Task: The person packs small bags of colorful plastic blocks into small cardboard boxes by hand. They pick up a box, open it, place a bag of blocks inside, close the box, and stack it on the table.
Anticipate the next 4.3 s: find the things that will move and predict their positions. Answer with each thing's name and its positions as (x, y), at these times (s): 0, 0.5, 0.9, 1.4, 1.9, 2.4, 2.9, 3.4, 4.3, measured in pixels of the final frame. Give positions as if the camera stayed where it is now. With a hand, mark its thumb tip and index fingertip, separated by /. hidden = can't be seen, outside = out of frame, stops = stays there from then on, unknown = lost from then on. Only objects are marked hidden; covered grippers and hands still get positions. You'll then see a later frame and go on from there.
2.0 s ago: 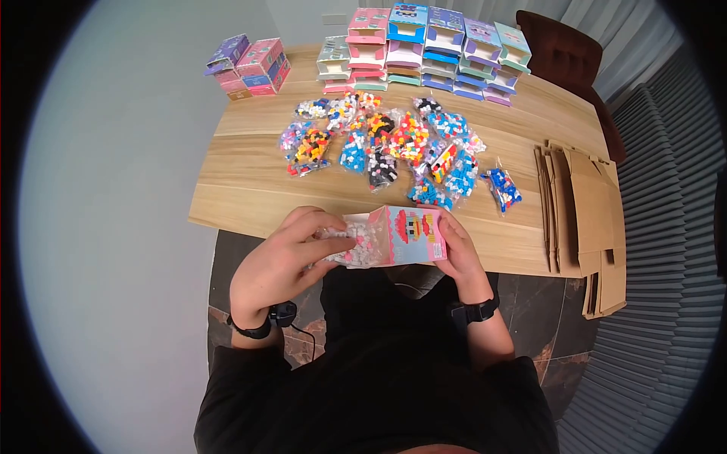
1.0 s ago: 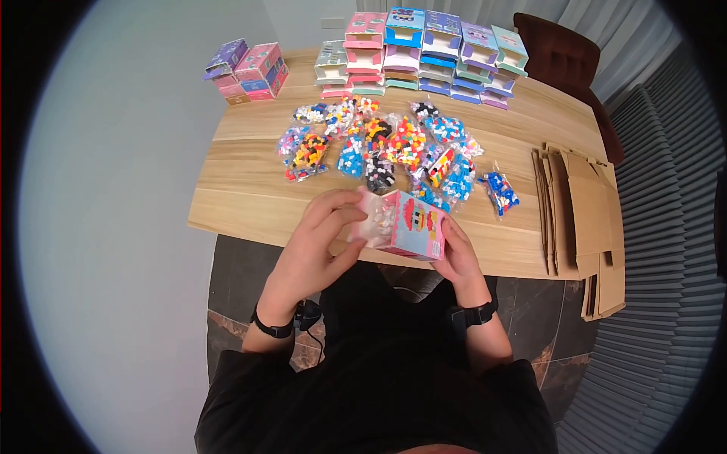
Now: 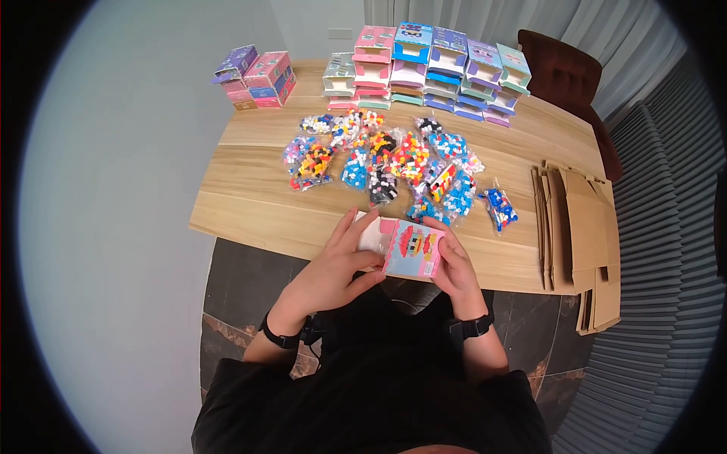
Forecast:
pink and blue cartoon box: (411, 251) (417, 247) (422, 239) (421, 239) (418, 241) (416, 247) (415, 252) (418, 245) (412, 244)
left hand: (382, 278)/(378, 267) (381, 282)/(376, 273) (383, 276)/(386, 264) (381, 269)/(385, 262) (381, 263)/(378, 261) (385, 268)/(391, 264) (388, 276)/(390, 271) (375, 263)/(377, 252) (382, 251)/(380, 233)

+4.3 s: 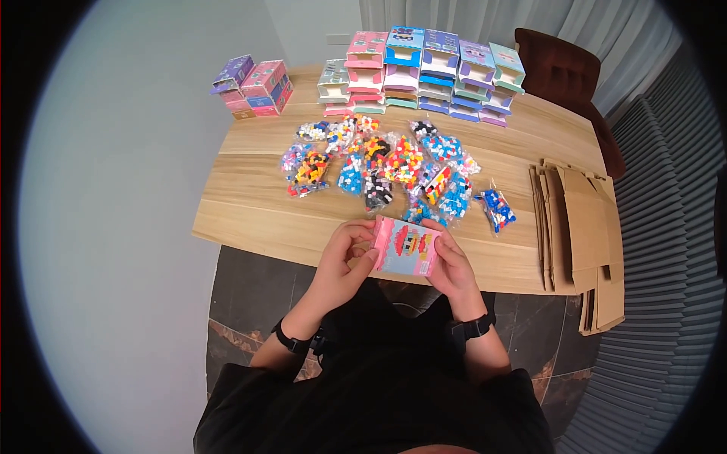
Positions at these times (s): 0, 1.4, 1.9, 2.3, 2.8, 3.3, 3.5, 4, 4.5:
pink and blue cartoon box: (406, 247) (335, 240) (246, 92) (252, 64) (259, 62) (264, 62) (265, 61) (258, 67) (258, 67)
left hand: (374, 254)/(372, 237) (317, 273)/(304, 243) (249, 113)/(232, 107) (259, 75)/(237, 73) (264, 72)/(241, 70) (265, 76)/(252, 61) (266, 74)/(255, 61) (298, 76)/(295, 61) (325, 86)/(319, 74)
right hand: (439, 238)/(424, 222) (432, 241)/(408, 228) (428, 247)/(409, 236) stops

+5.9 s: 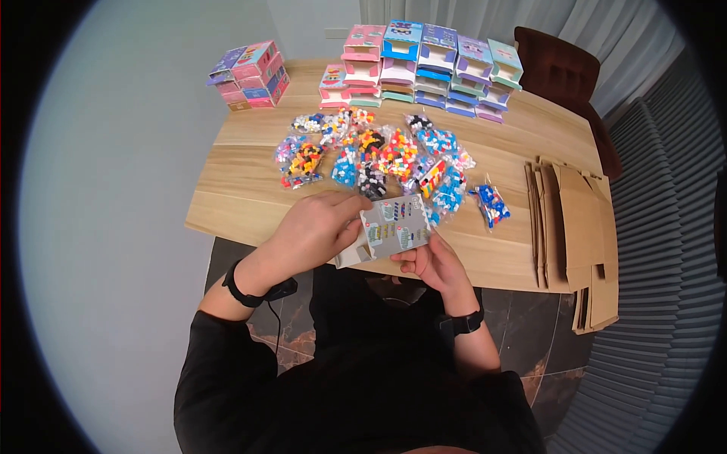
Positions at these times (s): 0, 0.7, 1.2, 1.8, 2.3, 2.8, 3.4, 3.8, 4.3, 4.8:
grey printed box: (394, 226) (408, 232) (409, 225) (401, 229) stops
bag of yellow, red and black blocks: (306, 160) (306, 160) (306, 159) (291, 178) (340, 225) (337, 241) (336, 235) (338, 251) (346, 238) (365, 229)
left hand: (354, 224)/(367, 207) (278, 159)/(277, 154) (306, 167)/(299, 148) (285, 192)/(284, 166) (316, 246)/(340, 224) (308, 258)/(331, 242) (310, 257)/(331, 243) (310, 266)/(334, 253) (321, 260)/(345, 240) (331, 240)/(336, 206)

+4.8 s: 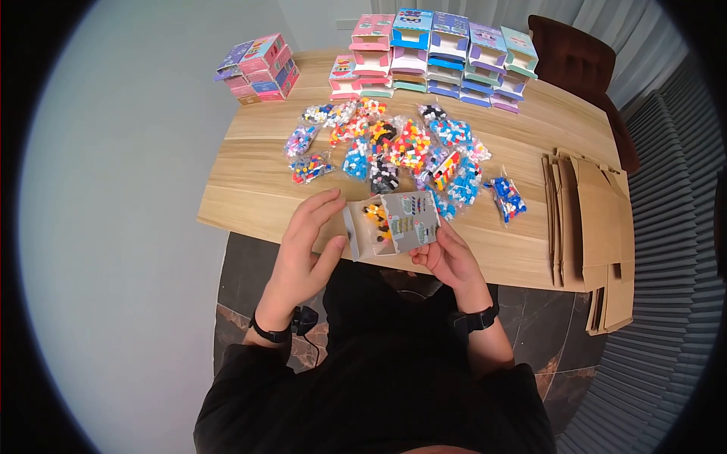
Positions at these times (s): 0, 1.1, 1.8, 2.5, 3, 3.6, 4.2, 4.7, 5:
grey printed box: (408, 221) (404, 225) (392, 234) (383, 243) (359, 235) (298, 97) (307, 86) (302, 78) (302, 79)
left hand: (338, 236)/(342, 202) (365, 234)/(362, 198) (378, 258)/(365, 214) (372, 285)/(354, 253) (342, 272)/(324, 241) (296, 105)/(276, 102) (301, 105)/(307, 95) (304, 95)/(312, 83) (318, 84)/(321, 69)
right hand: (442, 228)/(425, 207) (437, 232)/(425, 205) (433, 235)/(419, 209) (426, 241)/(412, 216) (430, 240)/(410, 223) (431, 241)/(411, 230) (424, 248)/(406, 237) stops

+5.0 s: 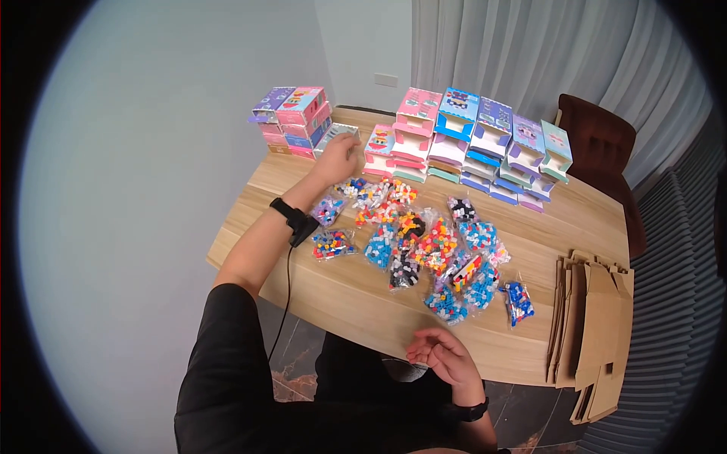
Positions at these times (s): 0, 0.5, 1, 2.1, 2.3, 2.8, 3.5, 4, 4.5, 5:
pink and blue cartoon box: (381, 145) (383, 143) (370, 145) (412, 336) (410, 336) (423, 322) (428, 320) (428, 319) (428, 320) (421, 328)
bag of blue, red and multicolored blocks: (333, 243) (333, 243) (333, 243) (333, 243) (333, 243) (340, 245) (340, 252) (332, 255) (378, 320) (386, 320)
left hand: (353, 156)/(359, 140) (374, 155)/(376, 143) (351, 139)/(351, 134) (379, 333)/(395, 321) (376, 334)/(393, 322) (333, 277)/(336, 250) (334, 278)/(331, 254) (329, 285)/(323, 262) (357, 347)/(373, 338) (383, 376)/(402, 358)
right hand: (436, 348)/(420, 334) (436, 348)/(420, 335) (438, 347)/(420, 334) (457, 341)/(430, 319) (451, 340)/(428, 318) (454, 336)/(435, 319) (456, 335)/(438, 317) stops

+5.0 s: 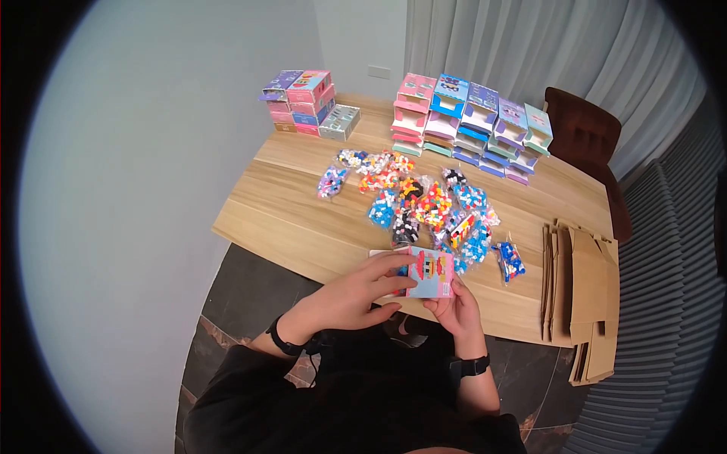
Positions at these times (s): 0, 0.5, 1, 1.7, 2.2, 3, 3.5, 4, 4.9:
pink and blue cartoon box: (426, 272) (426, 275) (430, 274) (427, 276) (424, 276) (420, 276) (354, 175) (348, 114) (343, 109)
left hand: (397, 309)/(414, 286) (395, 301)/(409, 284) (368, 255)/(370, 231) (402, 274)/(402, 247) (399, 270)/(399, 244) (403, 303)/(416, 268) (346, 202)/(333, 175) (349, 126)/(331, 115) (347, 124)/(330, 115)

